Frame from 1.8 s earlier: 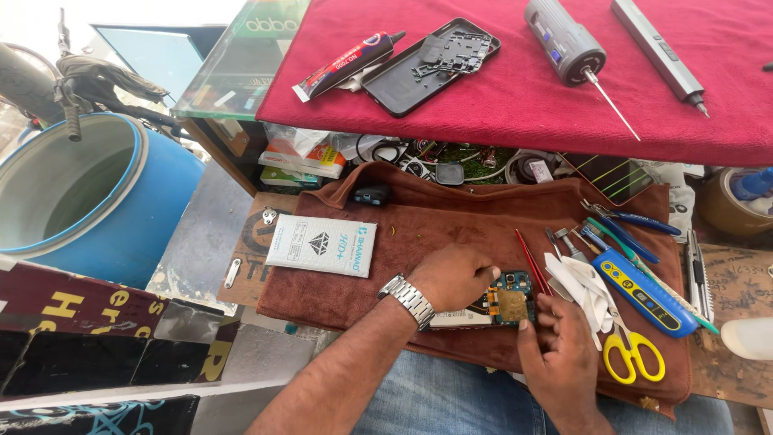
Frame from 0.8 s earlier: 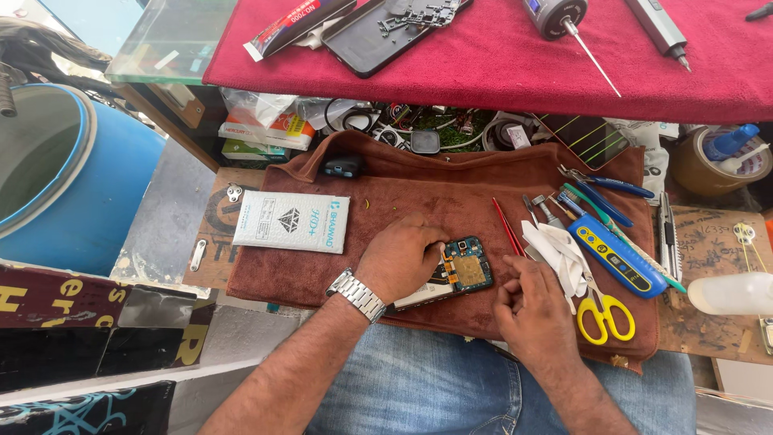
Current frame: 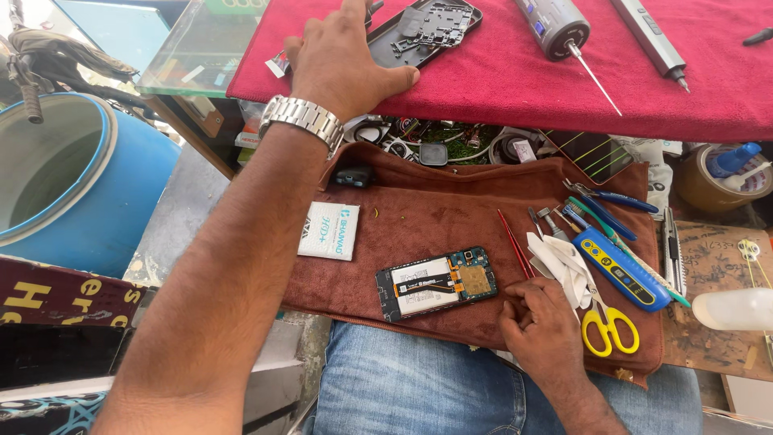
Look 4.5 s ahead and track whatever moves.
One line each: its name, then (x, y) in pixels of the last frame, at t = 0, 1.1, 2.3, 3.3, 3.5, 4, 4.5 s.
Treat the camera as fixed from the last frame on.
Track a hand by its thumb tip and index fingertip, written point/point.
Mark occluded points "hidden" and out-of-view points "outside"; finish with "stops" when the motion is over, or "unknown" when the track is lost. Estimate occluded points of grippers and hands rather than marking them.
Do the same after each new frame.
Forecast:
black phone back cover: (413, 39) (416, 231) (418, 225) (416, 224) (420, 221) (418, 222) (407, 228)
black motherboard cover plate: (441, 23) (436, 227) (389, 193) (365, 232) (361, 239) hidden hidden
red tweezers: (516, 244) (516, 244) (516, 244) (524, 237) (532, 237) (552, 246) (547, 247)
white screen protector packet: (312, 230) (312, 230) (312, 230) (287, 238) (281, 245) stops
left hand: (409, 80)/(364, 8) (400, 271)/(382, 218) (379, 191)/(375, 188) (390, 246)/(376, 204) (359, 230)/(361, 205) (392, 248)/(378, 219) (346, 250)/(361, 236)
right hand: (509, 306)/(511, 303) (504, 307)/(507, 295) (501, 309)/(504, 298) (527, 266)/(537, 261) (532, 265)/(542, 261) (541, 271)/(550, 270) (538, 273)/(546, 271)

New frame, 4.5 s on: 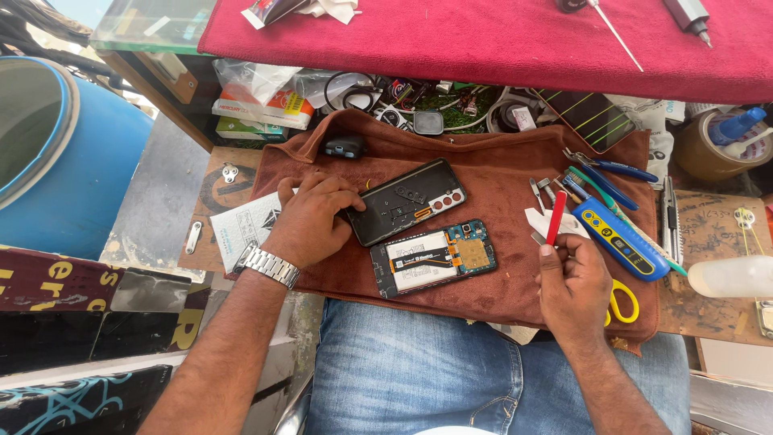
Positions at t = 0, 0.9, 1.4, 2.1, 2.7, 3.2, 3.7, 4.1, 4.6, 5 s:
black phone back cover: (406, 202) (427, 171) (425, 174) (419, 202) (415, 204) stops
red tweezers: (556, 220) (556, 225) (551, 243) (459, 198) (426, 190) (424, 187) (422, 186) (422, 187) (424, 185) (467, 189)
tiny white button strip: hidden hidden hidden hidden hidden hidden hidden hidden (388, 181) (428, 186)
left hand: (341, 226)/(357, 211) (444, 236)/(461, 217) (418, 207)/(423, 137) (405, 216)/(404, 181) stops
right hand: (543, 248)/(551, 245) (546, 251)/(554, 248) (542, 258)/(547, 248) (459, 204)/(457, 188) (433, 199)/(433, 182) (444, 206)/(437, 186) (447, 210)/(437, 187) (446, 211)/(436, 186) (448, 208)/(437, 183) (487, 206)/(478, 186)

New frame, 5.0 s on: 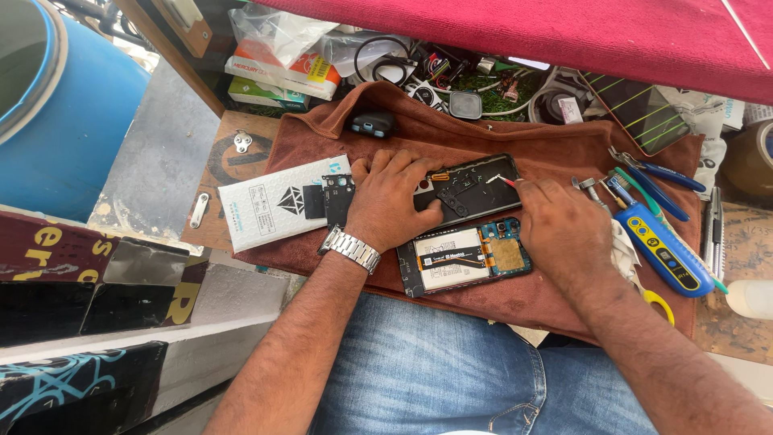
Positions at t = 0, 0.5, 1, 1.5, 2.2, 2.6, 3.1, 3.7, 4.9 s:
opened smartphone with exposed battery: (464, 256) (464, 256) (464, 256) (464, 256) (464, 256) (464, 256) (464, 256) (464, 256) (478, 263)
black motherboard cover plate: (333, 199) (333, 199) (333, 199) (333, 199) (333, 199) (333, 199) (331, 212) (352, 205) (350, 215)
red tweezers: (511, 184) (511, 191) (471, 177) (469, 177) (476, 178) (585, 218) (582, 251) (590, 259) (597, 279)
small orange flex cable: (440, 176) (440, 176) (440, 176) (441, 179) (446, 179) (559, 205) (561, 233) (561, 233) hidden
left hand: (436, 209)/(436, 167) (434, 209)/(439, 173) (435, 208)/(439, 172) (436, 209)/(440, 172) (435, 210)/(437, 173) (434, 210)/(437, 171) (348, 240)/(338, 170) (376, 241)/(353, 170) (476, 315)/(476, 256)
right hand: (529, 204)/(521, 181) (506, 198)/(515, 178) (485, 185)/(484, 174) (482, 184)/(483, 177) (489, 182)/(491, 178) (598, 227)/(597, 219) (584, 272)/(590, 244) (583, 265)/(590, 254) (583, 309)/(578, 299)

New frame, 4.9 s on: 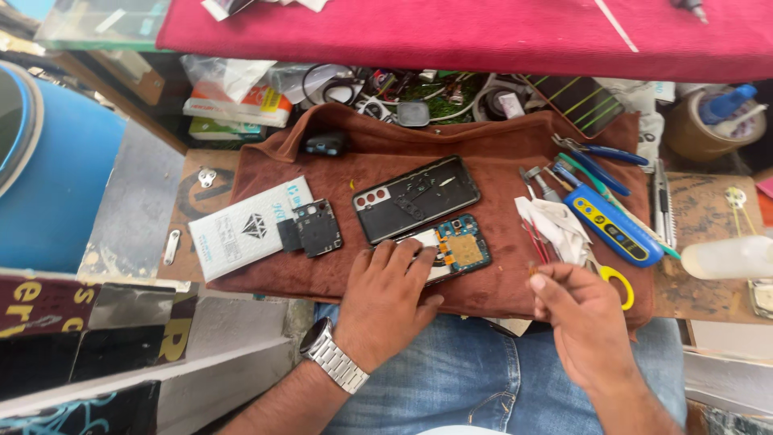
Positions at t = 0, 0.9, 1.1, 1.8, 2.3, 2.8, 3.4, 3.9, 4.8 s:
opened smartphone with exposed battery: (432, 254) (459, 259) (463, 257) (465, 247) stops
small orange flex cable: hidden (572, 289) (576, 294) (472, 259) (446, 274) (448, 272) (447, 270) (444, 264) hidden
left hand: (437, 303)/(429, 247) (461, 326)/(439, 267) (417, 282)/(443, 229) (450, 283)/(440, 225) (427, 259)/(435, 227) (434, 259)/(437, 228) (439, 265)/(435, 229) (438, 261)/(435, 228) (428, 258)/(434, 228)
right hand: (541, 283)/(537, 274) (574, 299)/(565, 297) (580, 304)/(570, 303) (477, 263)/(478, 255) (464, 264)/(462, 259) (462, 264)/(460, 259) (461, 276)/(460, 261) (457, 272)/(454, 261) (463, 275)/(448, 261)

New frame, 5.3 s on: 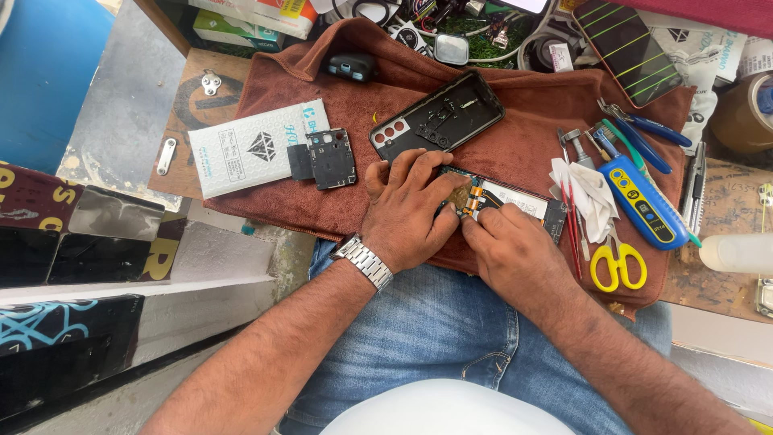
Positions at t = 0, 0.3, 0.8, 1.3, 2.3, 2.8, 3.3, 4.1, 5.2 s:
opened smartphone with exposed battery: (495, 208) (491, 211) (492, 210) (494, 213) (475, 216) (486, 212) (473, 224) (472, 220) (474, 215)
black motherboard cover plate: (329, 160) (329, 160) (329, 160) (329, 160) (403, 170) (561, 244) (504, 210) (503, 207) (506, 203)
left hand: (449, 211)/(461, 181) (449, 212)/(460, 182) (458, 217)/(459, 179) (445, 201)/(438, 156) (414, 206)/(399, 130) (481, 266)/(478, 172) (446, 274)/(474, 185) (460, 273)/(471, 183) (466, 270)/(481, 180)
right hand: (478, 241)/(469, 224) (502, 212)/(493, 185) (517, 263)/(538, 188) (518, 265)/(540, 187) (486, 266)/(501, 229) (583, 261)/(577, 233) (520, 223)/(529, 207) (519, 219)/(529, 206) (518, 217)/(529, 197)

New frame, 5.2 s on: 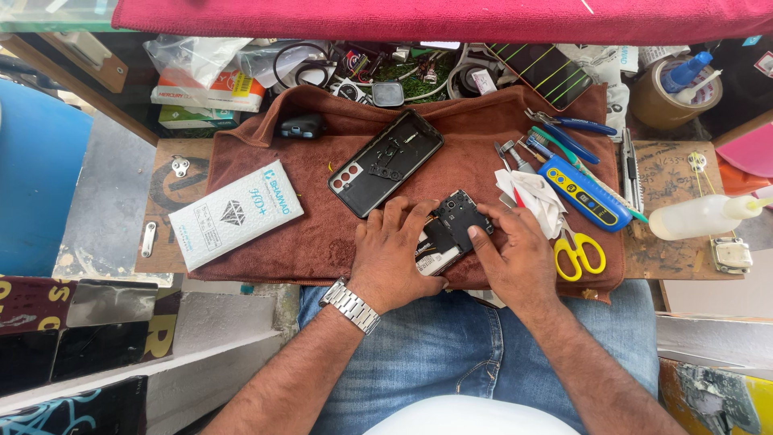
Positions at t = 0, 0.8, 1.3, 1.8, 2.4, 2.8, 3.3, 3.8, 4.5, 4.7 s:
opened smartphone with exposed battery: (436, 237) (453, 243) (450, 271) (467, 263) (495, 254) (493, 262) (485, 255) (470, 257) (454, 247) (454, 247)
black motherboard cover plate: (460, 221) (471, 227) (462, 249) (473, 252) hidden hidden hidden hidden hidden hidden
left hand: (438, 290)/(433, 204) (456, 295)/(436, 210) (436, 244)/(444, 232) (441, 240)/(456, 232) (468, 250)/(480, 233) (485, 264)/(485, 244) (470, 252)/(474, 238) (446, 269)/(449, 236) (454, 251)/(436, 235) (455, 250)/(437, 237)
right hand: (474, 231)/(481, 210) (476, 232)/(480, 219) (473, 258)/(477, 239) (473, 270)/(473, 240) (503, 269)/(500, 235) (502, 269)/(496, 246) (513, 263)/(496, 237) (471, 264)/(474, 236) (459, 253)/(463, 237) (459, 251)/(463, 239)

